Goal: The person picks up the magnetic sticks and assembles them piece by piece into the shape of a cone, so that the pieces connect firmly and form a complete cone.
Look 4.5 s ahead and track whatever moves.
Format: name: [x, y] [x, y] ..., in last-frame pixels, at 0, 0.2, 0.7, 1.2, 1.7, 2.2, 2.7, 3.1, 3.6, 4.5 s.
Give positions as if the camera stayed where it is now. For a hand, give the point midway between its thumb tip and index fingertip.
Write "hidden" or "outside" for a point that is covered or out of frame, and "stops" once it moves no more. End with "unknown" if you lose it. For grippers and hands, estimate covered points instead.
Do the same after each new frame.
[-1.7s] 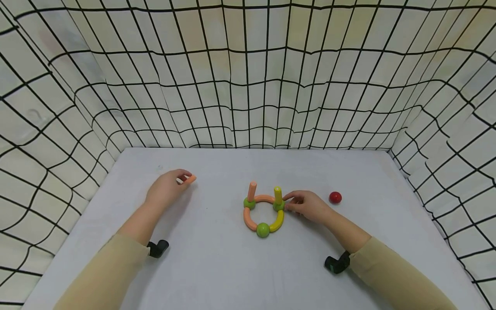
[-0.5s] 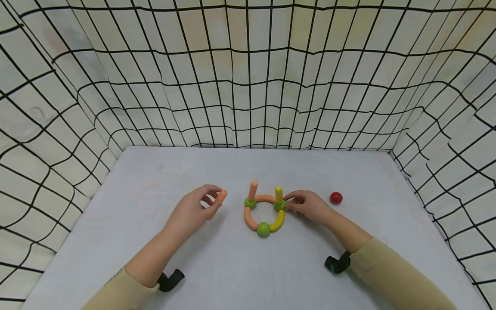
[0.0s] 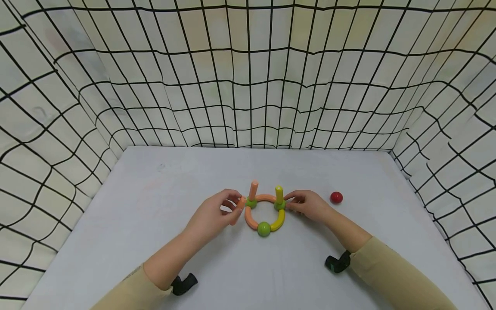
straight orange magnetic stick: [238, 211] [247, 211] [260, 213] [264, 215] stops
left hand: [233, 204] [242, 205] [253, 207] [257, 209] [256, 207] [253, 206] [238, 191] [243, 187] stops
right hand: [275, 203] [275, 203] [275, 203] [276, 203] [275, 203] [275, 203] [279, 202] [297, 196] [324, 190] [321, 196]

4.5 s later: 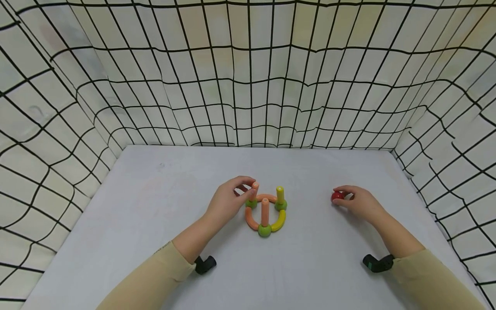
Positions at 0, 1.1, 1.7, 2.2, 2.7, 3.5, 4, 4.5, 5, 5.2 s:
red magnetic ball: [337, 197] [318, 182] [292, 180] [282, 183] [280, 185] [273, 192] stops
left hand: [247, 187] [248, 188] [247, 188] [248, 188] [249, 189] [251, 193] [251, 194] [252, 195] [254, 198] [254, 198]
right hand: [322, 196] [306, 181] [281, 181] [272, 183] [269, 186] [261, 193] stops

